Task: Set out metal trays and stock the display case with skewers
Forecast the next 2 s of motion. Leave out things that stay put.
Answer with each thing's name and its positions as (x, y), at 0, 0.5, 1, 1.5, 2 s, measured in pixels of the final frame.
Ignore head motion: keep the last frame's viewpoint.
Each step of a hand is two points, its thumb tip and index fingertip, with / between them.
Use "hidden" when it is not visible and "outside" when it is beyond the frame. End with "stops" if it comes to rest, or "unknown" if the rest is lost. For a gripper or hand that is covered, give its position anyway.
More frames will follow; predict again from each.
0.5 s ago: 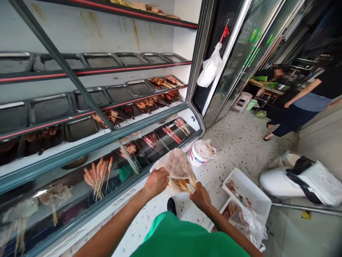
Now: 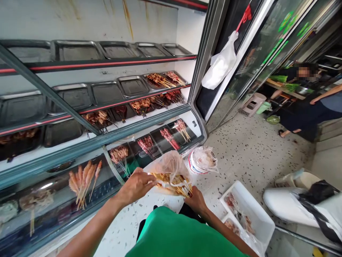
clear plastic bag of meat skewers: (171, 175) (178, 157) (177, 160) (174, 153) (121, 162)
left hand: (157, 184)/(155, 188) (158, 172)/(158, 170) (157, 165)/(167, 164) (172, 166)/(178, 162) (157, 167)/(156, 165)
right hand: (189, 199)/(190, 194) (203, 170)/(203, 165) (201, 172)/(199, 167) (192, 169)/(193, 165) (152, 176)/(154, 167)

